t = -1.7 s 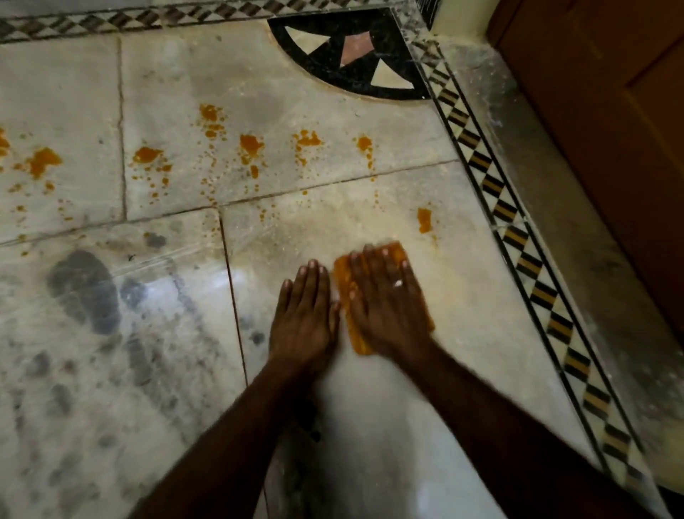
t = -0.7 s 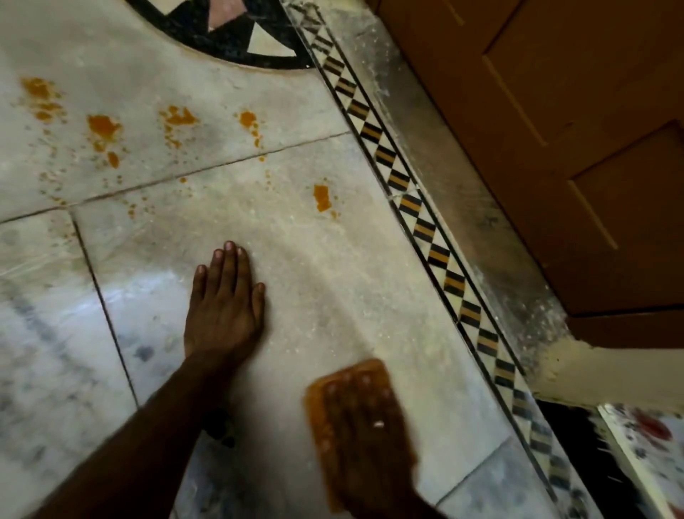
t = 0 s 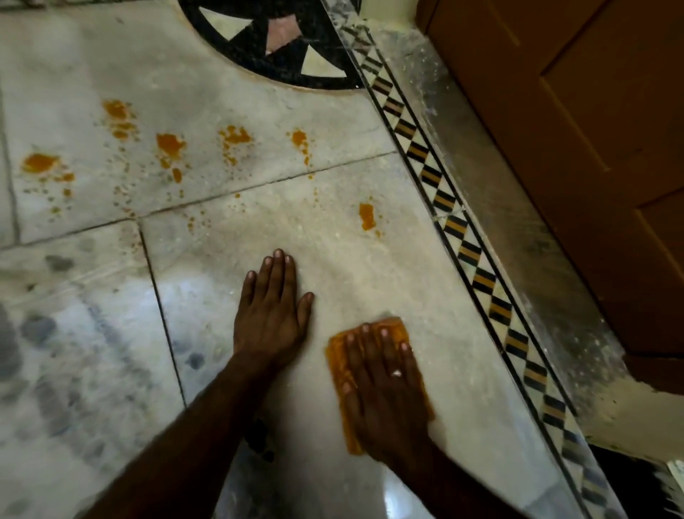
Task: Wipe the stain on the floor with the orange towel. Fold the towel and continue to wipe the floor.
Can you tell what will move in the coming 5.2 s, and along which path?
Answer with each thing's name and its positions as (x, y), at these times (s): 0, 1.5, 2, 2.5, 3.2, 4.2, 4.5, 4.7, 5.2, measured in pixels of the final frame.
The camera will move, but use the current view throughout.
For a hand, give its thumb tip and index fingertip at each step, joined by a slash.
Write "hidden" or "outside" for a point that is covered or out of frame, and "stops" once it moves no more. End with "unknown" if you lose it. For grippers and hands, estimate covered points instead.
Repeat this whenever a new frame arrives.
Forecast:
orange towel: (378, 385) (373, 211) (337, 297) (333, 296) (313, 257) (249, 210) (240, 202) (226, 192) (215, 185)
left hand: (304, 293)/(283, 261) (282, 265)/(267, 232) (284, 268)/(272, 238) (305, 315)/(285, 278) (373, 321)/(350, 259) (222, 206)/(249, 185) (215, 219)/(235, 177) (200, 204)/(204, 173) (179, 191)/(174, 140)
right hand: (351, 382)/(356, 337) (349, 200)/(359, 170) (304, 301)/(312, 259) (355, 292)/(368, 274) (325, 251)/(323, 256) (293, 144)/(284, 162) (289, 195)/(295, 127) (265, 187)/(257, 123) (259, 223)/(247, 158)

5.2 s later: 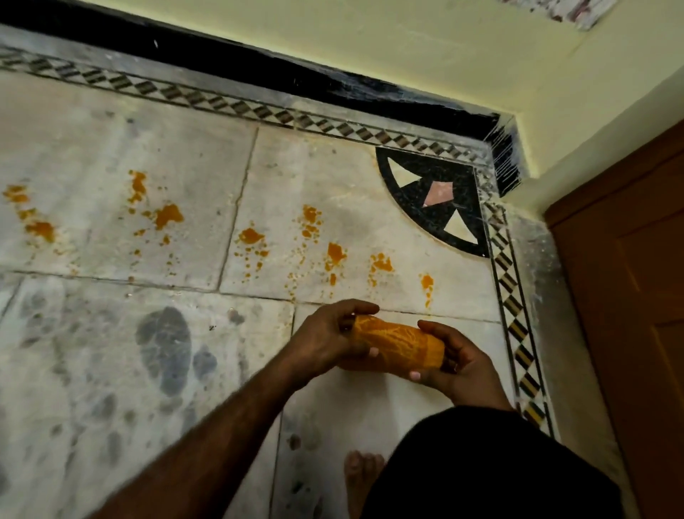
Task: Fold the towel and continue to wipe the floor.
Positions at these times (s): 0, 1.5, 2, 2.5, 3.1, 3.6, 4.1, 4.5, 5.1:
orange towel: (394, 347) (423, 340) (414, 359) (357, 354) (358, 351) (383, 358) (397, 348) (434, 291) (424, 282)
left hand: (379, 352)/(381, 306) (421, 333)/(384, 285) (348, 365)/(323, 329) (305, 346)/(287, 318) (303, 332)/(287, 303) (308, 316)/(295, 287) (308, 313)/(293, 283) (307, 313)/(293, 284) (310, 297)/(293, 269)
right hand: (409, 383)/(418, 330) (441, 313)/(436, 298) (394, 356)/(403, 326) (334, 372)/(324, 339) (334, 367)/(323, 335) (357, 365)/(355, 333) (371, 355)/(373, 322) (415, 288)/(421, 264) (403, 278)/(410, 255)

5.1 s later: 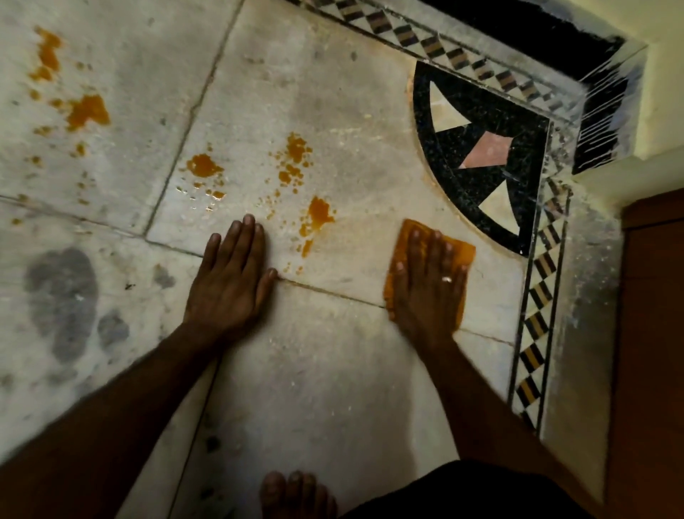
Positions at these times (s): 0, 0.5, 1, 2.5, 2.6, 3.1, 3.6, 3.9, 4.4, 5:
orange towel: (430, 276) (404, 238) (319, 267) (322, 249) (356, 223) (276, 224) (267, 252) (313, 213) (308, 144) (285, 158)
left hand: (270, 269)/(256, 226) (272, 252)/(255, 210) (262, 249)/(249, 210) (257, 249)/(240, 211) (241, 248)/(220, 209) (201, 224)/(176, 187) (189, 225)/(168, 189) (187, 225)/(164, 189) (185, 228)/(162, 190) (179, 225)/(157, 190)
right hand: (403, 266)/(422, 235) (376, 234)/(391, 199) (286, 275)/(284, 235) (293, 253)/(290, 213) (326, 227)/(335, 188) (246, 237)/(236, 195) (232, 261)/(230, 216) (287, 211)/(301, 172) (279, 141)/(289, 98) (251, 160)/(259, 120)

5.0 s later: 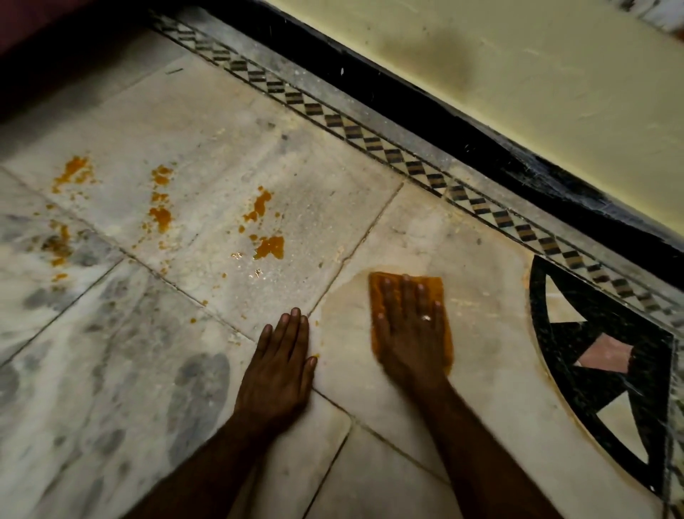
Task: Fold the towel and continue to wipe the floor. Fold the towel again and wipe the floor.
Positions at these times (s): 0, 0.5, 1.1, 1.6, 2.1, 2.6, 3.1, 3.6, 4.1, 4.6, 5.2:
orange towel: (411, 321) (336, 334) (358, 379) (428, 382) (373, 355) (308, 331) (231, 333) (204, 319) (275, 362) (270, 368) (303, 393)
left hand: (309, 357)/(299, 320) (278, 355)/(269, 320) (279, 354)/(272, 320) (280, 353)/(273, 318) (198, 368)/(180, 337) (189, 369)/(171, 336) (152, 351)/(131, 324) (147, 354)/(123, 327) (151, 353)/(125, 327) (226, 384)/(231, 376) (278, 362)/(286, 346)
right hand: (383, 316)/(396, 283) (306, 340)/(304, 302) (324, 379)/(336, 336) (395, 372)/(409, 338) (342, 352)/(355, 312) (275, 338)/(279, 298) (201, 352)/(191, 312) (179, 349)/(159, 317) (238, 366)/(255, 324) (233, 443)/(260, 393) (320, 355)/(306, 379)

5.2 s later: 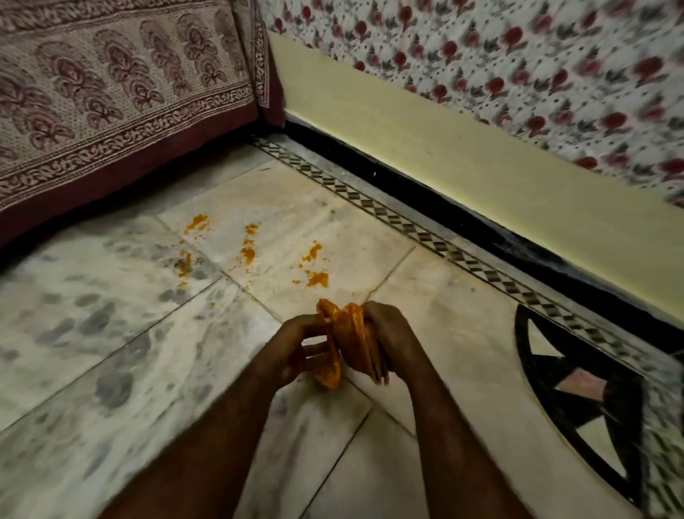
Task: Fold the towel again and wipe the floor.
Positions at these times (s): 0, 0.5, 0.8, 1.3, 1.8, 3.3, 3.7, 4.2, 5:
orange towel: (347, 340) (391, 295) (372, 261) (346, 302) (368, 302) (367, 292) (372, 274) (355, 260) (331, 288)
left hand: (333, 322)/(336, 319) (390, 282)/(391, 276) (366, 194)/(373, 192) (338, 232)/(328, 220) (382, 241)/(364, 240) (315, 254)/(310, 229) (319, 239)/(320, 212) (293, 232)/(288, 221) (282, 317)/(329, 249)
right hand: (360, 313)/(352, 323) (415, 226)/(403, 247) (436, 207)/(395, 220) (381, 250)/(383, 233) (388, 244)/(409, 214) (431, 286)/(435, 254) (445, 256)/(449, 243) (425, 245)/(431, 237) (380, 263)/(387, 255)

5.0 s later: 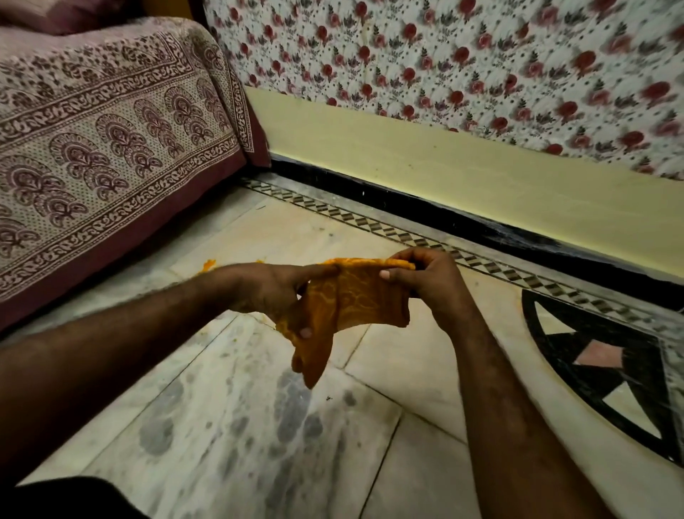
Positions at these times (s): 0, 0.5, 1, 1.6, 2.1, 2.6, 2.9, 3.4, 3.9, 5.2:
orange towel: (344, 302) (314, 291) (308, 298) (285, 336) (290, 352) (264, 337) (285, 360) (279, 346) (260, 329) (204, 329)
left hand: (305, 334)/(335, 268) (317, 258)/(323, 260) (274, 288)/(313, 248) (257, 316)/(274, 290) (232, 359)/(222, 342) (225, 356)/(215, 338) (223, 355)/(213, 336) (186, 354)/(176, 339) (171, 328)/(163, 317) (168, 330)/(153, 314)
right hand: (383, 272)/(388, 263) (307, 299)/(302, 281) (329, 299)/(335, 286) (303, 330)/(310, 329) (274, 350)/(285, 325) (250, 336)/(253, 318) (270, 358)/(282, 332) (268, 344)/(281, 322) (248, 325)/(261, 305) (187, 332)/(193, 309)

